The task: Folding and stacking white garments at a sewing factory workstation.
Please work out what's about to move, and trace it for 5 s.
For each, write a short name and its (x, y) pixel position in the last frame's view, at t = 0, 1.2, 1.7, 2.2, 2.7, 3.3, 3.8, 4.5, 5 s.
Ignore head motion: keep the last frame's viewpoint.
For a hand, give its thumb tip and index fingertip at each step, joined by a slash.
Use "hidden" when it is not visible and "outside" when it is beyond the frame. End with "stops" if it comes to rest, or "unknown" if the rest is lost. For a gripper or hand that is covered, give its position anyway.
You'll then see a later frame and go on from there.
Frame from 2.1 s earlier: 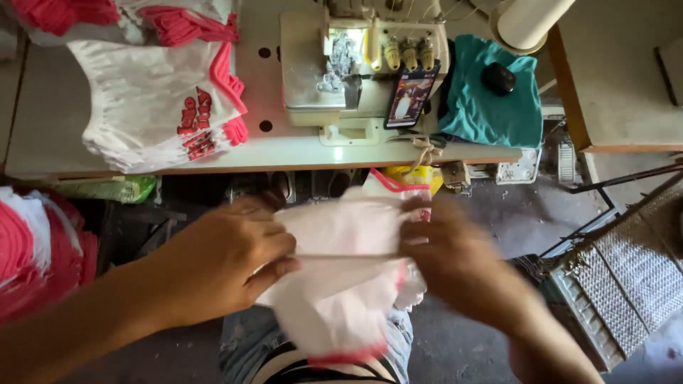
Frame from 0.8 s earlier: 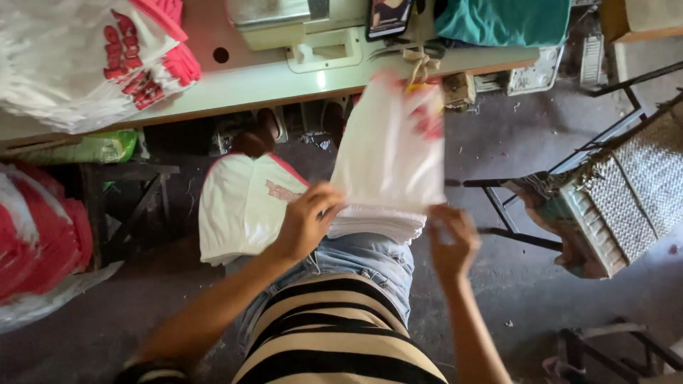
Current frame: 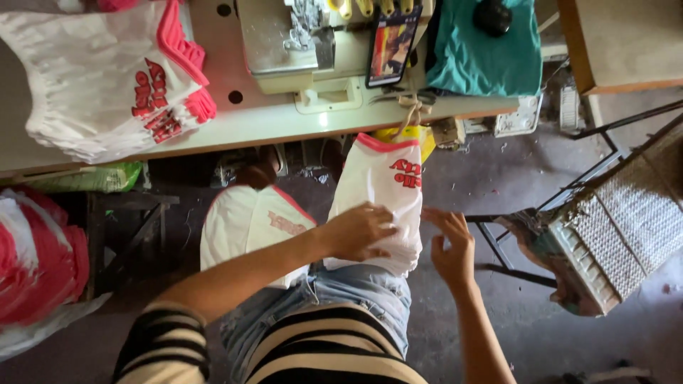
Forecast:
left hand: (392, 257)/(394, 236) (390, 255)/(410, 259) (397, 258)/(400, 260) (370, 246)/(374, 241) (280, 176)/(277, 178) (270, 184)/(271, 185) stops
right hand: (440, 235)/(420, 217) (361, 201)/(359, 182) (355, 214)/(351, 192) (347, 227)/(339, 194) (281, 291)/(269, 270) (274, 331)/(257, 337) stops

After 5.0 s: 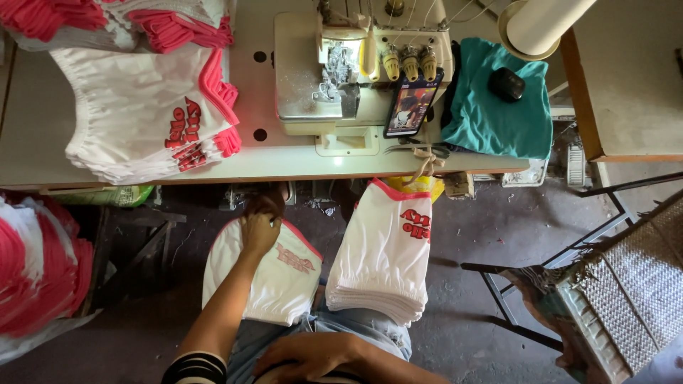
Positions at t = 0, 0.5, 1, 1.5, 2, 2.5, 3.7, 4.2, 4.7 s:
left hand: (280, 218)/(277, 217) (278, 218)/(277, 216) (277, 218)/(278, 217) (283, 221)/(276, 218) (281, 223)/(279, 221) (283, 223)/(281, 220) (307, 225)/(303, 222) (424, 295)/(433, 290) (427, 303)/(435, 292)
right hand: (274, 378)/(253, 376) (274, 376)/(253, 374) (274, 380)/(254, 373) outside/(255, 375) (308, 368)/(291, 355) (362, 356)/(353, 341) (366, 358)/(361, 357) (447, 325)/(442, 321) (429, 324)/(429, 311)

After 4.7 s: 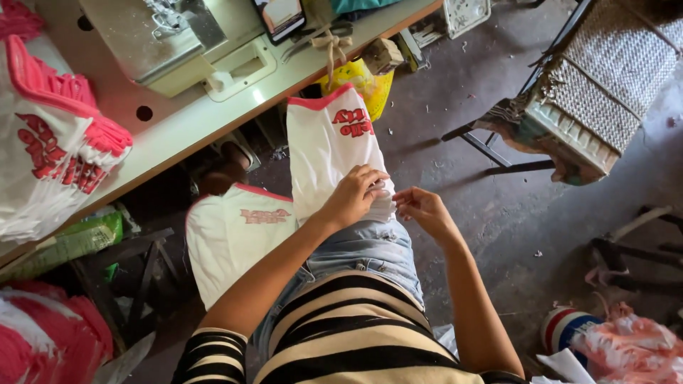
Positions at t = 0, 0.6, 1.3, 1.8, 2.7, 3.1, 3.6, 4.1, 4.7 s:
left hand: (386, 193)/(389, 179) (384, 194)/(391, 189) (392, 202)/(393, 186) (391, 199)/(398, 180) (394, 198)/(402, 182) (396, 200)/(394, 198) (392, 206)/(393, 204) (386, 199)/(394, 182) (336, 175)/(332, 155)
right hand: (399, 210)/(394, 199) (405, 213)/(395, 200) (403, 208)/(395, 195) (407, 211)/(398, 198) (407, 217)/(398, 204) (405, 220)/(397, 209) (407, 216)/(401, 210) (398, 207)/(395, 211) (395, 210)/(392, 212)

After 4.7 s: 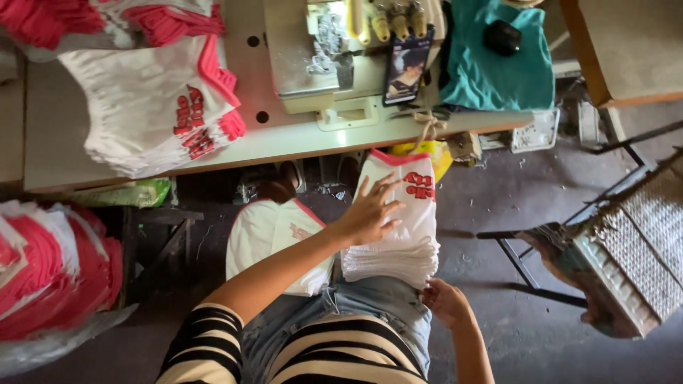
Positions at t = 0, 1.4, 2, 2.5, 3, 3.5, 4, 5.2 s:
white shorts with pink trim and red print: (395, 208) (395, 208) (395, 208) (395, 208) (395, 208) (394, 230) stops
stack of folded white shorts with red print: (393, 221) (393, 221) (393, 221) (393, 221) (393, 221) (394, 234) stops
left hand: (401, 225)/(403, 207) (414, 253)/(415, 246) (405, 255)/(419, 244) (363, 250)/(364, 228) (424, 192)/(438, 176) (436, 199)/(438, 185) (429, 196)/(428, 189) (405, 184)/(394, 196)
right hand: (428, 280)/(424, 281) (432, 282)/(428, 283) (457, 238)/(457, 245) (375, 245)/(386, 228) (367, 252)/(381, 221) (370, 263)/(382, 233) (365, 267)/(375, 238) (407, 279)/(397, 280)

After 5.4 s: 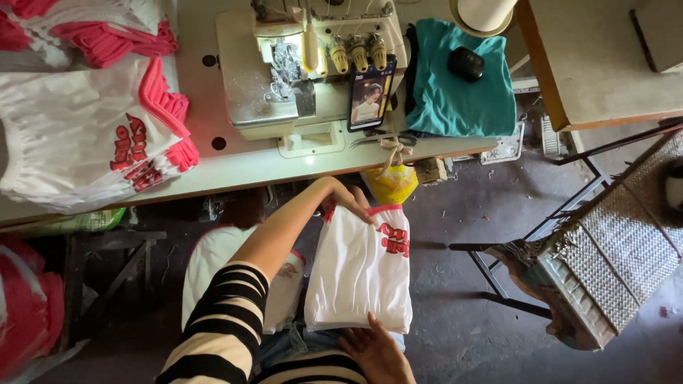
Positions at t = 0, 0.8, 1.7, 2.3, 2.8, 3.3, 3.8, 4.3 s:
white shorts with pink trim and red print: (360, 266) (360, 267) (363, 269) (356, 270) (285, 248) outside (43, 87) (28, 101)
stack of folded white shorts with red print: (360, 270) (361, 271) (363, 273) (357, 273) (292, 249) outside (54, 92) (34, 109)
left hand: (372, 219)/(354, 228) (370, 220)/(351, 221) (366, 220)/(358, 230) (339, 217)/(342, 225) (214, 248)/(234, 217) outside outside outside
right hand: (372, 314)/(363, 314) (365, 317)/(360, 312) (368, 318)/(362, 309) (378, 318)/(369, 306) (355, 277)/(346, 261) (39, 42)/(71, 49) (116, 74)/(136, 76) (108, 96)/(122, 97)

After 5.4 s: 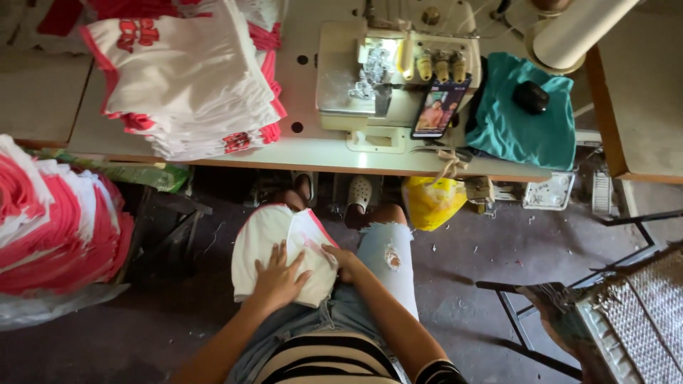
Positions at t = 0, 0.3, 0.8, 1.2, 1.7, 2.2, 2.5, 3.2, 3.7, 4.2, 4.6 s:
left hand: (310, 273)/(304, 255) (311, 272)/(302, 254) (250, 263)/(255, 270) (258, 268)/(252, 273) (261, 272)/(256, 272) (272, 231)/(256, 211) (319, 226)/(307, 204) (307, 217)/(297, 198) (306, 220)/(298, 211) stops
right hand: (318, 245)/(328, 254) (316, 251)/(328, 253) (316, 258)/(339, 246) (319, 269)/(341, 250) (339, 259)/(351, 241) (373, 226)/(392, 209) (371, 225)/(390, 209) (372, 226)/(397, 209) stops

